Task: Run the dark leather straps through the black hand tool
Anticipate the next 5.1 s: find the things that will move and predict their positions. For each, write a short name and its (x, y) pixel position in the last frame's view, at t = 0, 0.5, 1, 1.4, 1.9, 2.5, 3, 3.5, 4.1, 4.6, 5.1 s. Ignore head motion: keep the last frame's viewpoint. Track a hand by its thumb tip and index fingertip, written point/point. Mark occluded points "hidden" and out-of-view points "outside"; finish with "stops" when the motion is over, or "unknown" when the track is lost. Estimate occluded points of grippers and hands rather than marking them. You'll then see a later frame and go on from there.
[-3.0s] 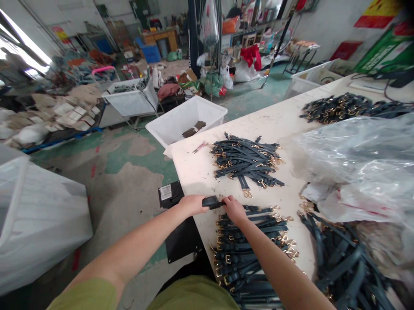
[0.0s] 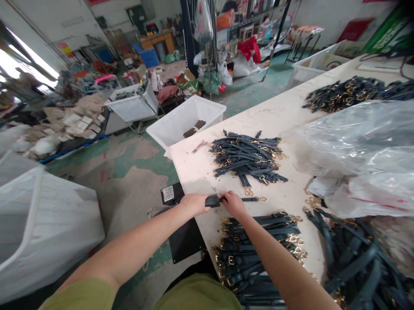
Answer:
black hand tool: (212, 201) (196, 204) (188, 208) (187, 210) (192, 211) (198, 206) (208, 200) (192, 205) (182, 225) (189, 221) (193, 216)
dark leather strap with gold clasp: (243, 200) (237, 200) (234, 200) (233, 200) (235, 200) (237, 200) (240, 203) (238, 203) (232, 213) stops
left hand: (210, 208)/(206, 203) (195, 212)/(195, 204) (185, 218)/(184, 211) (184, 221)/(183, 212) (190, 221)/(188, 213) (196, 215)/(195, 208) (210, 207)/(206, 202) (188, 214)/(186, 206) (178, 236)/(177, 226) (185, 232)/(184, 223) (192, 226)/(191, 216)
right hand: (224, 200)/(222, 198) (223, 200)/(222, 199) (216, 202)/(213, 199) (215, 202)/(213, 201) (217, 202)/(213, 201) (219, 201)/(215, 199) (223, 197)/(219, 190) (219, 198)/(217, 196) (210, 212)/(210, 208) (211, 210)/(212, 211) (220, 208)/(219, 205)

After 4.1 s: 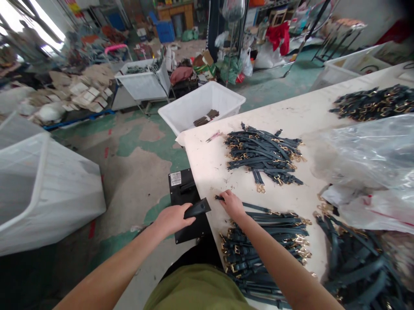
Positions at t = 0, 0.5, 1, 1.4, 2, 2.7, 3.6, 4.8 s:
black hand tool: (197, 209) (205, 207) (209, 202) (213, 200) (203, 198) (205, 199) (220, 187) (201, 191)
dark leather strap with gold clasp: (246, 205) (246, 205) (249, 205) (252, 205) (262, 218) (257, 212) hidden hidden
dark leather strap with gold clasp: hidden hidden hidden hidden hidden (248, 184) (259, 191) (249, 191)
left hand: (194, 219)/(192, 210) (202, 216)/(199, 207) (209, 212)/(206, 203) (211, 208)/(209, 198) (200, 207)/(199, 195) (201, 208)/(200, 199) (222, 193)/(217, 188) (197, 199)/(195, 192)
right hand: (222, 201)/(222, 197) (223, 200)/(223, 200) (233, 199)/(232, 196) (235, 201)/(232, 199) (251, 208)/(251, 209) (238, 190)/(236, 187) (233, 190)/(230, 187) (230, 190)/(230, 189)

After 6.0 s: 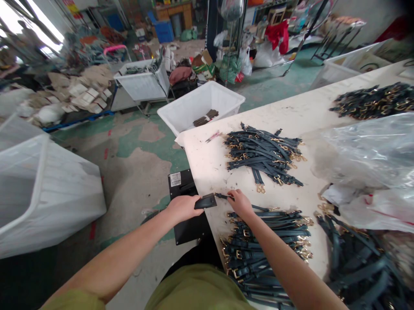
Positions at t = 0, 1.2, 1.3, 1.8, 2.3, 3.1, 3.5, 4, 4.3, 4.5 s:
black hand tool: (205, 202) (222, 199) (214, 194) (207, 193) (205, 187) (208, 203) (220, 196) (234, 197) (233, 197) (219, 196)
dark leather strap with gold clasp: (246, 204) (258, 209) (255, 206) (264, 212) stops
dark leather strap with gold clasp: hidden hidden hidden hidden (260, 159) (250, 198) (255, 199) (259, 201) (259, 199) (255, 200)
left hand: (204, 211)/(202, 202) (219, 206)/(215, 199) (213, 204)/(210, 197) (203, 203)/(202, 192) (202, 197)/(200, 186) (207, 213)/(204, 203) (221, 204)/(216, 197) (229, 204)/(224, 197) (231, 204)/(225, 198) (217, 203)/(213, 197)
right hand: (229, 197)/(228, 194) (234, 197)/(231, 196) (237, 198)/(234, 198) (252, 206)/(250, 205) (257, 159)/(256, 157) (247, 196)/(245, 193) (242, 199)/(240, 196) stops

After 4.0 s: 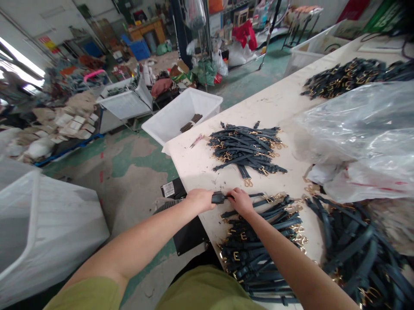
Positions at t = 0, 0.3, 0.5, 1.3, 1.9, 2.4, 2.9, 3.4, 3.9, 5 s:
black hand tool: (217, 198) (216, 198) (203, 199) (191, 207) (186, 219) (184, 222) (187, 225) (194, 215) (184, 207) (184, 211)
dark leather strap with gold clasp: (246, 195) (246, 194) (241, 196) (241, 197) (238, 203) (234, 209) (235, 209) (236, 208) (243, 210) (241, 212)
left hand: (213, 205)/(208, 200) (214, 206)/(210, 200) (200, 207)/(198, 202) (188, 217)/(186, 209) (183, 231)/(182, 219) (181, 234)/(180, 221) (183, 237)/(183, 225) (194, 222)/(193, 214) (180, 218)/(180, 208) (181, 222)/(181, 210)
right hand: (229, 197)/(227, 195) (229, 197)/(227, 195) (229, 197)/(228, 195) (222, 199)/(221, 196) (218, 205)/(219, 203) (214, 210)/(214, 207) (214, 204)/(215, 204) (218, 206)/(215, 201) (226, 212)/(225, 212) (236, 198)/(234, 190)

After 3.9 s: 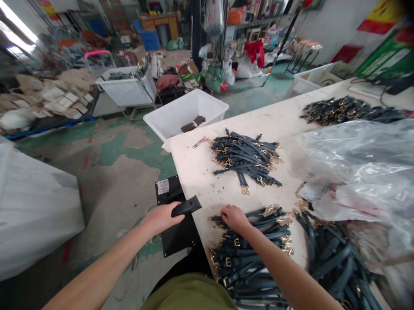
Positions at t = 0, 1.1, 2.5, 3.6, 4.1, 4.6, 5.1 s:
black hand tool: (186, 207) (186, 210) (202, 192) (206, 190) (201, 193) (178, 207) (176, 218)
left hand: (182, 217)/(181, 207) (182, 221)/(182, 209) (201, 200)/(200, 193) (203, 197)/(202, 190) (198, 202)/(196, 195) (174, 218)/(174, 208) (171, 229)/(171, 216)
right hand: (224, 216)/(223, 217) (235, 203)/(233, 196) (224, 200)/(222, 196) (227, 199)/(223, 195) (221, 199)/(221, 199) (212, 201)/(211, 199) (205, 206)/(204, 203)

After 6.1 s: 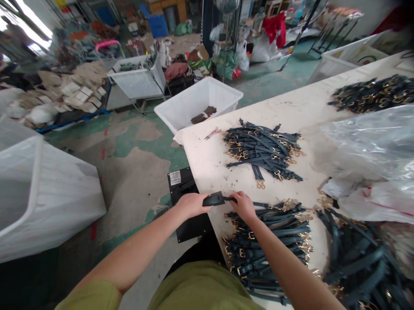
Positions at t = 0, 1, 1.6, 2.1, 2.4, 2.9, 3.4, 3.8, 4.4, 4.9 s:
black hand tool: (213, 200) (225, 197) (216, 199) (201, 193) (210, 185) (199, 197) (222, 185) (221, 185) (208, 186) (196, 190)
dark leather strap with gold clasp: (249, 202) (254, 203) (253, 203) (261, 215) (258, 202) stops
dark leather strap with gold clasp: (250, 161) (250, 161) (250, 161) (250, 161) (251, 159) (239, 187) (244, 193) (243, 192) stops
left hand: (211, 208)/(210, 198) (225, 205)/(220, 199) (211, 207)/(210, 199) (197, 200)/(196, 190) (206, 194)/(205, 185) (196, 206)/(195, 198) (216, 194)/(213, 188) (217, 192)/(214, 187) (205, 193)/(204, 186) (191, 198)/(190, 191)
right hand: (233, 201)/(231, 197) (237, 200)/(234, 196) (236, 199)/(233, 197) (254, 207)/(253, 208) (255, 158)/(251, 157) (241, 189)/(240, 184) (231, 186)/(229, 186) (232, 186)/(230, 185) (232, 186)/(229, 185) (225, 188)/(226, 186)

